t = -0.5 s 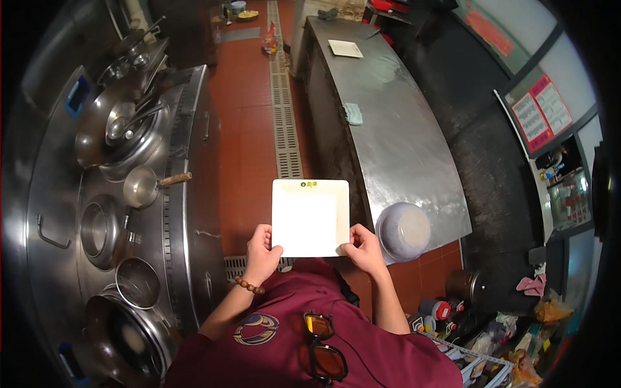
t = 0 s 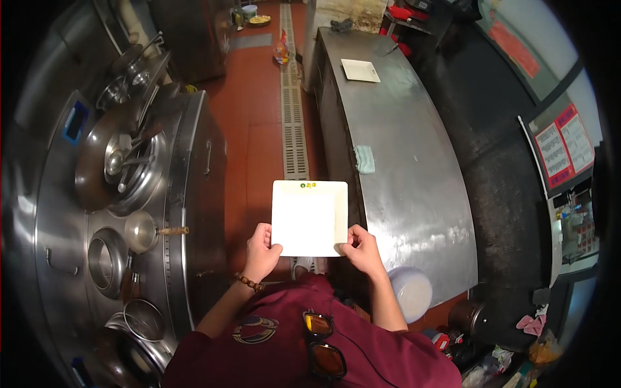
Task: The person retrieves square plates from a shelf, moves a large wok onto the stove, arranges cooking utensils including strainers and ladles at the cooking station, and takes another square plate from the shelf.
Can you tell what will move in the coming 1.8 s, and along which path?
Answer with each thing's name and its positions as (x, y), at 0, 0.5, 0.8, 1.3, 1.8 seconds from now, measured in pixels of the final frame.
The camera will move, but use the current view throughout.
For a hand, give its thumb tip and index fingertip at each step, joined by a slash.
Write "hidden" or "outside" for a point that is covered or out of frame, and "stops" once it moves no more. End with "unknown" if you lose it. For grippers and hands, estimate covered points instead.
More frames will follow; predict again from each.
white square plate: (310, 218) (307, 171) (304, 146) (283, 92) (282, 80)
left hand: (277, 243)/(276, 234) (277, 196)/(277, 186) (275, 165)/(274, 158) (255, 105)/(255, 99) (256, 90)/(257, 85)
right hand: (343, 244)/(348, 242) (337, 192)/(344, 192) (327, 165)/(336, 167) (303, 112)/(308, 112) (303, 101)/(304, 96)

